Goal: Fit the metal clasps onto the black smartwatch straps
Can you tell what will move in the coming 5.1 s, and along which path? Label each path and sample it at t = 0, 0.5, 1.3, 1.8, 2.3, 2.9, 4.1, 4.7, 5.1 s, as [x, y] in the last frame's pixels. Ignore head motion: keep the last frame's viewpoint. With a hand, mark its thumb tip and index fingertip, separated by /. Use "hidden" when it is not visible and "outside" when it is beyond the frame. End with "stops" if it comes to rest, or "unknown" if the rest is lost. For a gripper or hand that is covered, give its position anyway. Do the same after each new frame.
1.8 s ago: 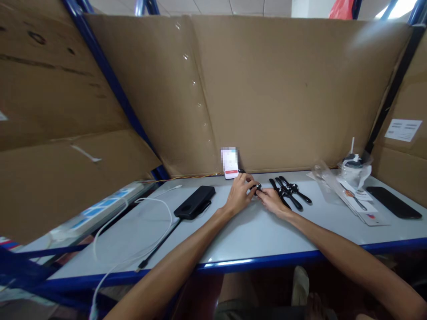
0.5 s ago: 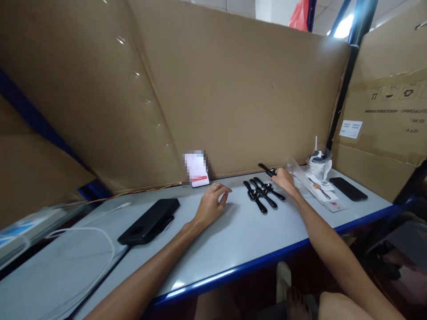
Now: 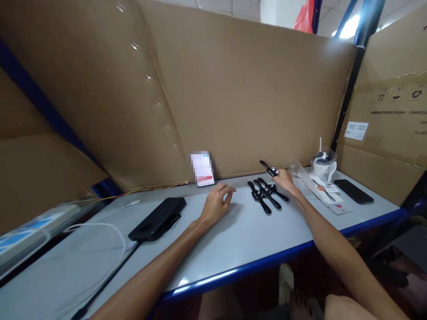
black strap with metal fittings: [272, 172] [273, 189] [275, 186] [262, 164] [231, 188] [232, 185] [232, 189] stops
black strap with metal fittings: [258, 196] [246, 199] [260, 195] stops
left hand: [231, 192]/[236, 193] [239, 201]/[244, 201] [251, 204]/[252, 202] [240, 188]/[242, 187] [230, 187]/[231, 191] [233, 188]/[233, 190] [228, 185]/[229, 188] [231, 187]/[232, 189] [233, 191]/[235, 197]
right hand: [273, 180]/[273, 180] [244, 201]/[247, 205] [278, 194]/[280, 192] [255, 174]/[258, 179] [230, 197]/[233, 202] [235, 193]/[232, 199] [235, 197]/[238, 203] stops

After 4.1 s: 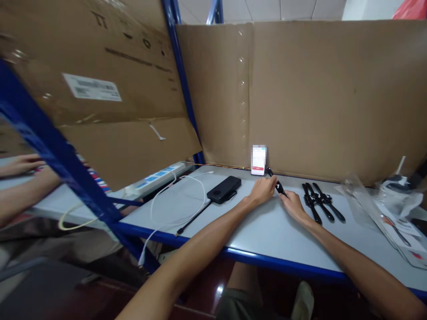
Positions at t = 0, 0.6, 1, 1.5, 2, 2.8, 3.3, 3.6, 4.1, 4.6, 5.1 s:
left hand: [275, 181]/[275, 184] [278, 184]/[278, 186] [278, 188]/[278, 194] [278, 188]/[278, 194] [281, 185]/[280, 192] [277, 180]/[276, 187] [278, 183]/[279, 190] [279, 184]/[279, 188] [276, 182]/[276, 187] [280, 188]/[280, 190] [274, 183]/[275, 184]

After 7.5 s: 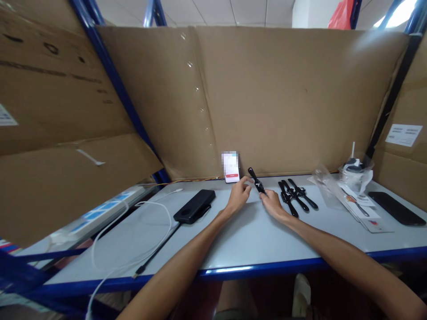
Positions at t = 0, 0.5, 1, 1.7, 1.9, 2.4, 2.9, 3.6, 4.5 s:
left hand: [248, 189]/[255, 186] [248, 189]/[252, 192] [249, 188]/[253, 180] [251, 190]/[254, 196] [250, 190]/[255, 183] [256, 192]/[258, 181] [255, 187]/[253, 193] [255, 190]/[256, 189] [257, 192]/[259, 188]

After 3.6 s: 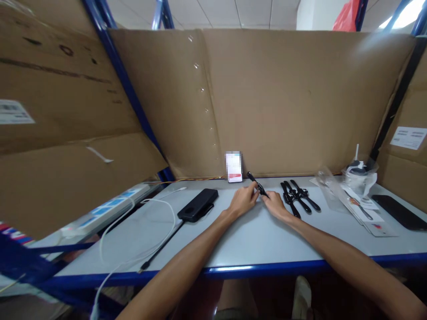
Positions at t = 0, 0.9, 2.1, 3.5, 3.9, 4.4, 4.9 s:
left hand: [257, 190]/[259, 189] [259, 192]/[261, 188] [255, 192]/[258, 191] [256, 194]/[256, 201] [256, 199]/[260, 197] stops

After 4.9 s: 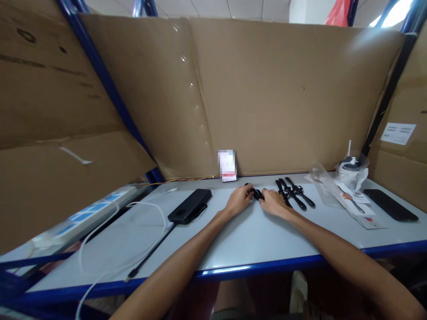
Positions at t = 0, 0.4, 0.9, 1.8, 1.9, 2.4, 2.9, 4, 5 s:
black strap with metal fittings: [257, 194] [257, 195] [258, 195] [258, 197] [258, 197] [269, 197] stops
flat silver metal plate: hidden hidden hidden hidden [248, 190] [245, 192] [262, 196] stops
left hand: [251, 193]/[253, 195] [253, 195]/[255, 196] [256, 199]/[258, 190] [253, 195]/[254, 198] [252, 191]/[251, 195] [244, 192]/[245, 188] [250, 189]/[251, 187] [245, 194]/[250, 193] [248, 196]/[248, 197]
right hand: [262, 200]/[263, 197] [261, 201]/[264, 200] [259, 202]/[261, 199] [260, 202]/[266, 203] [260, 202]/[266, 202] [275, 178]/[278, 183] [299, 182]/[301, 183] [304, 199]/[308, 196] [304, 195]/[308, 195]

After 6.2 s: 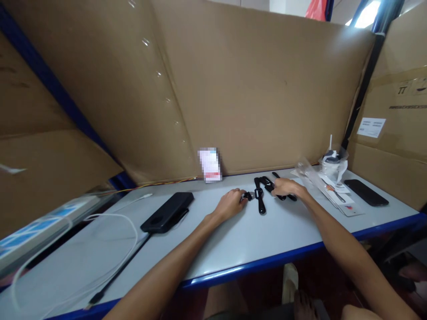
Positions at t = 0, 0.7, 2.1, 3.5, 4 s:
black strap with metal fittings: [271, 188] [242, 178] [244, 189] stops
left hand: [245, 199]/[247, 195] [245, 186]/[242, 183] [243, 187]/[241, 193] [239, 193]/[241, 192] [239, 188]/[238, 189]
right hand: [274, 195]/[279, 196] [250, 186]/[253, 191] [248, 195]/[247, 200] stops

